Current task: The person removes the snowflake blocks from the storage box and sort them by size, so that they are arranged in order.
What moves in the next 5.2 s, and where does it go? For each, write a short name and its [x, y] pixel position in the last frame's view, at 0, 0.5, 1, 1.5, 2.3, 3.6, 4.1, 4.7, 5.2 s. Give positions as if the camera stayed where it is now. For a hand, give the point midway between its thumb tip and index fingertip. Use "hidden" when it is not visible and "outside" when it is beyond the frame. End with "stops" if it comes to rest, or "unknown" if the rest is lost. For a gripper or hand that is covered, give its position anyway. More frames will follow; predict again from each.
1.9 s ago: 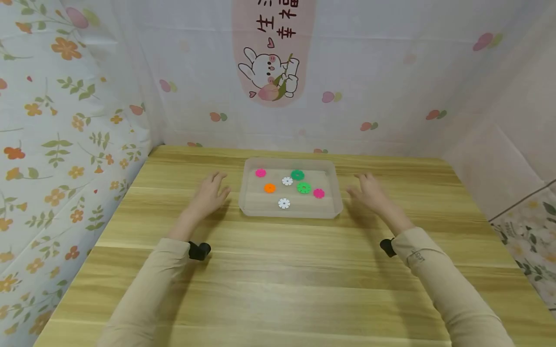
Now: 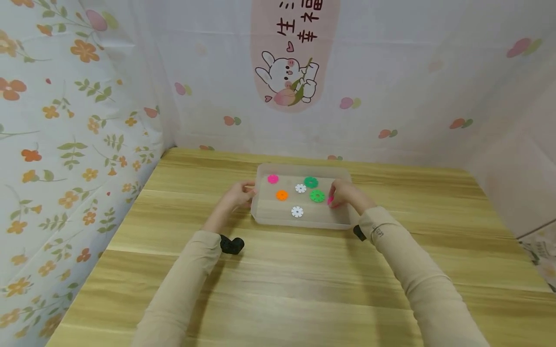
pink snowflake block: [331, 201] [332, 199] [323, 204] [300, 214] [266, 247] stops
right hand: [334, 203] [331, 201] [323, 205] [302, 215] [269, 246] [285, 217] [299, 207] [299, 211] [298, 212]

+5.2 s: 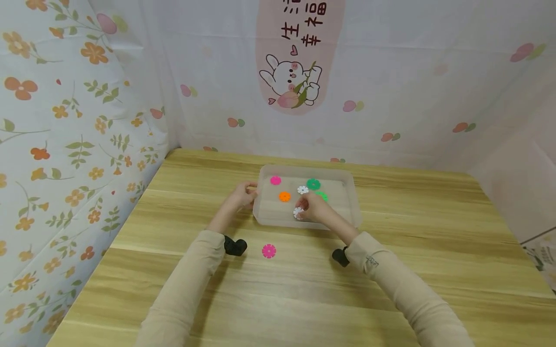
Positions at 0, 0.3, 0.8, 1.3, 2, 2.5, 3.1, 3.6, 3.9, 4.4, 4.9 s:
white snowflake block: [299, 213] [300, 212] [299, 212] [291, 222] [285, 248] [285, 252] stops
right hand: [300, 213] [302, 213] [302, 212] [296, 223] [288, 248] [288, 253] [287, 246] [290, 216] [297, 198] [307, 191] [305, 192]

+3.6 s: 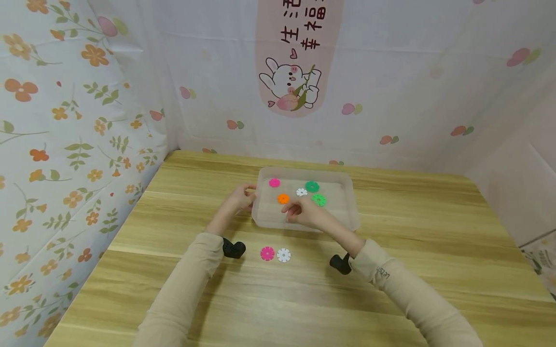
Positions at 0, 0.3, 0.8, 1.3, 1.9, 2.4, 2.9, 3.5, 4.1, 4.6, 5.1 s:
white snowflake block: [301, 192] [301, 192] [301, 192] [300, 193] [302, 193] [304, 194] [305, 202] [304, 217] [301, 244] [301, 253] [300, 256]
right hand: [289, 218] [296, 200] [306, 193] [304, 194] [306, 194] [309, 196] [308, 202] [308, 216] [307, 245] [306, 254] [307, 251]

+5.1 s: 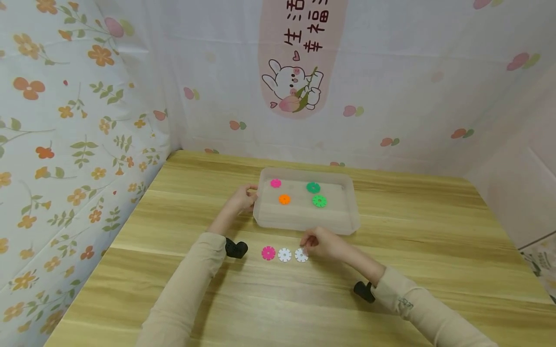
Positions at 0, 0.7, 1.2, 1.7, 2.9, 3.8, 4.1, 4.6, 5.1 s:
orange snowflake block: [285, 200] [285, 200] [285, 200] [284, 200] [285, 198] [300, 205] [308, 214] [317, 242] [321, 255]
right hand: [308, 251] [304, 217] [294, 202] [288, 199] [292, 200] [304, 206] [313, 215] [323, 242] [326, 254]

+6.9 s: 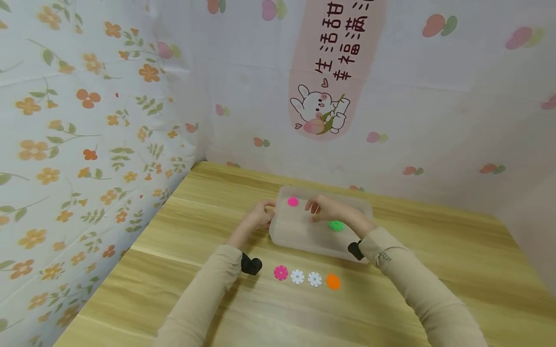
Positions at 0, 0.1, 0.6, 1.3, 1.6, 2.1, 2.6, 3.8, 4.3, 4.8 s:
pink snowflake block: [293, 201] [293, 201] [293, 202] [298, 208] [304, 211] [321, 217] [334, 230] [359, 267] [358, 282] [359, 284]
right hand: [311, 217] [307, 213] [295, 204] [300, 209] [305, 211] [324, 217] [339, 230] [364, 268] [362, 280] [361, 280]

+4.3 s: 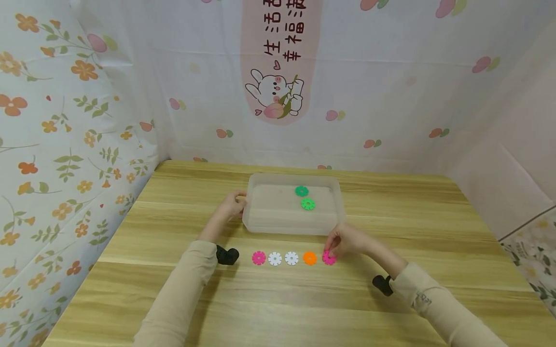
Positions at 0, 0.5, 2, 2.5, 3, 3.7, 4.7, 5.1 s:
light green snowflake block: [308, 204] [308, 204] [306, 205] [307, 206] [318, 206] [336, 221] [350, 259] [350, 259]
right hand: [332, 256] [331, 255] [309, 205] [310, 203] [318, 204] [339, 220] [354, 249] [353, 227]

